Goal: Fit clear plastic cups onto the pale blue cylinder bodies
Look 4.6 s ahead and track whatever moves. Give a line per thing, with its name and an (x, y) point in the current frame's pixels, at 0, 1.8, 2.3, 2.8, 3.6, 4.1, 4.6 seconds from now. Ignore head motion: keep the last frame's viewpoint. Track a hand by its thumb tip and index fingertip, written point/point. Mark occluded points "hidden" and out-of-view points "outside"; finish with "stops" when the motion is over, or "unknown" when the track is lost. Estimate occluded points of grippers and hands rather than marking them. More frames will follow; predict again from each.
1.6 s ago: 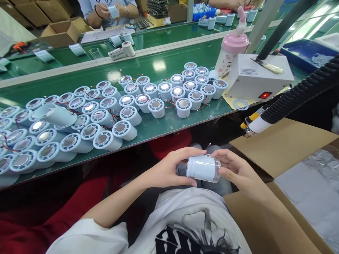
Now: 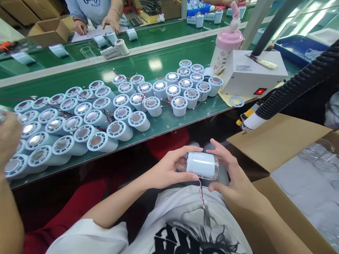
pale blue cylinder body: (201, 165) (135, 62) (181, 51) stops
clear plastic cup: (209, 167) (137, 67) (181, 55) stops
pale blue cylinder body: (139, 121) (139, 121) (155, 139) (187, 157) (194, 159) (196, 164) (198, 167)
clear plastic cup: hidden hidden hidden (205, 155) (202, 159) (204, 165) (206, 168)
left hand: (200, 181)/(203, 152) (146, 72)/(134, 80) (157, 133)/(157, 132) (192, 159)/(194, 152) (196, 167)/(198, 145) (194, 185)/(203, 149) (195, 188)/(205, 152)

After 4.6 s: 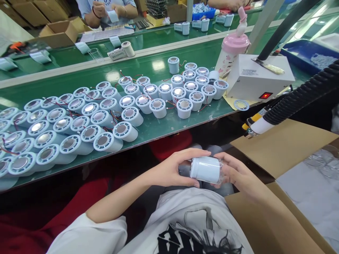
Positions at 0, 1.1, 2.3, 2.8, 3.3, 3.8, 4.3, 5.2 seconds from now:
pale blue cylinder body: (205, 169) (207, 169) hidden (146, 64) stops
clear plastic cup: (214, 171) (215, 171) hidden (147, 68) stops
pale blue cylinder body: hidden hidden (134, 119) (146, 127) (157, 132) (187, 173) (189, 172) (202, 165)
clear plastic cup: hidden hidden hidden hidden (225, 176) (207, 164) (208, 162) (211, 168)
right hand: (218, 164)/(212, 162) (215, 183)/(213, 164) unknown

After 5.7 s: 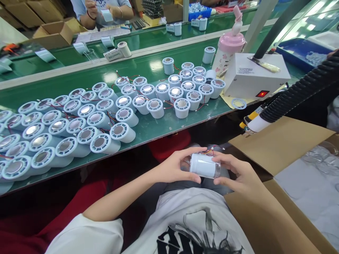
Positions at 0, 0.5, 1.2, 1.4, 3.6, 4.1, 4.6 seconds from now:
pale blue cylinder body: (202, 166) (203, 170) (203, 170) (204, 171) hidden (147, 59) (147, 59)
clear plastic cup: (212, 168) (213, 172) (213, 172) (214, 173) hidden (149, 64) (149, 64)
pale blue cylinder body: hidden hidden hidden hidden hidden (135, 122) (170, 146)
left hand: (203, 185)/(209, 149) (201, 192)/(211, 155) stops
right hand: (213, 179)/(212, 161) (215, 177)/(212, 160) (217, 157)/(210, 166) (218, 154)/(211, 169) unknown

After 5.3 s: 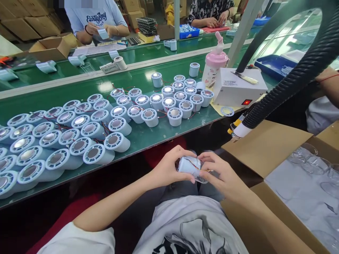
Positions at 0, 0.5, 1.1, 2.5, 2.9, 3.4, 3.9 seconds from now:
pale blue cylinder body: (190, 167) (195, 168) (195, 174) (222, 145) (214, 167) (211, 176) (210, 179)
clear plastic cup: (200, 170) (203, 169) (204, 175) (227, 150) (224, 172) (221, 179) (220, 182)
left hand: (197, 183)/(197, 160) (196, 182)/(199, 156) (194, 195)/(201, 159) (222, 151)/(221, 136) (210, 186)/(220, 153) (204, 200)/(219, 163) (201, 201)/(218, 166)
right hand: (199, 174)/(202, 182) (204, 173)/(206, 174) (203, 188)/(202, 167) (230, 154)/(226, 147) (221, 185)/(223, 167) (225, 183)/(219, 167) (226, 166)/(217, 180)

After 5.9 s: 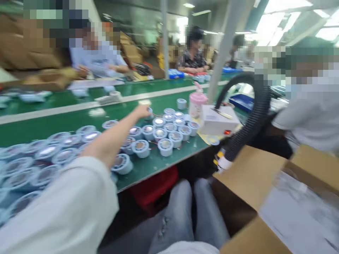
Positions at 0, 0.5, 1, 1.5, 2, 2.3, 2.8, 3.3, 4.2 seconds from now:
pale blue cylinder body: (141, 148) (124, 148) (151, 167) (182, 207) (192, 209) (193, 207) (195, 215) (196, 217) (196, 220)
clear plastic cup: hidden hidden hidden (200, 199) (201, 211) (201, 209) (203, 217) (204, 219) (204, 222)

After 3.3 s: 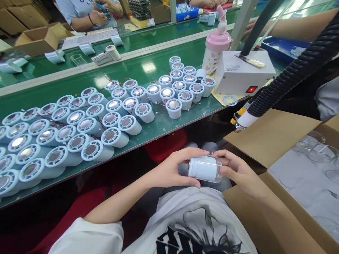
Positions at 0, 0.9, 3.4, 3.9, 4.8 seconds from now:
pale blue cylinder body: (203, 169) (203, 170) hidden (176, 56) (176, 56)
clear plastic cup: (213, 170) (214, 172) hidden (176, 61) (176, 61)
pale blue cylinder body: (174, 108) (174, 108) (174, 108) (170, 108) (192, 165)
right hand: (217, 166)/(211, 159) (213, 154)/(211, 185) unknown

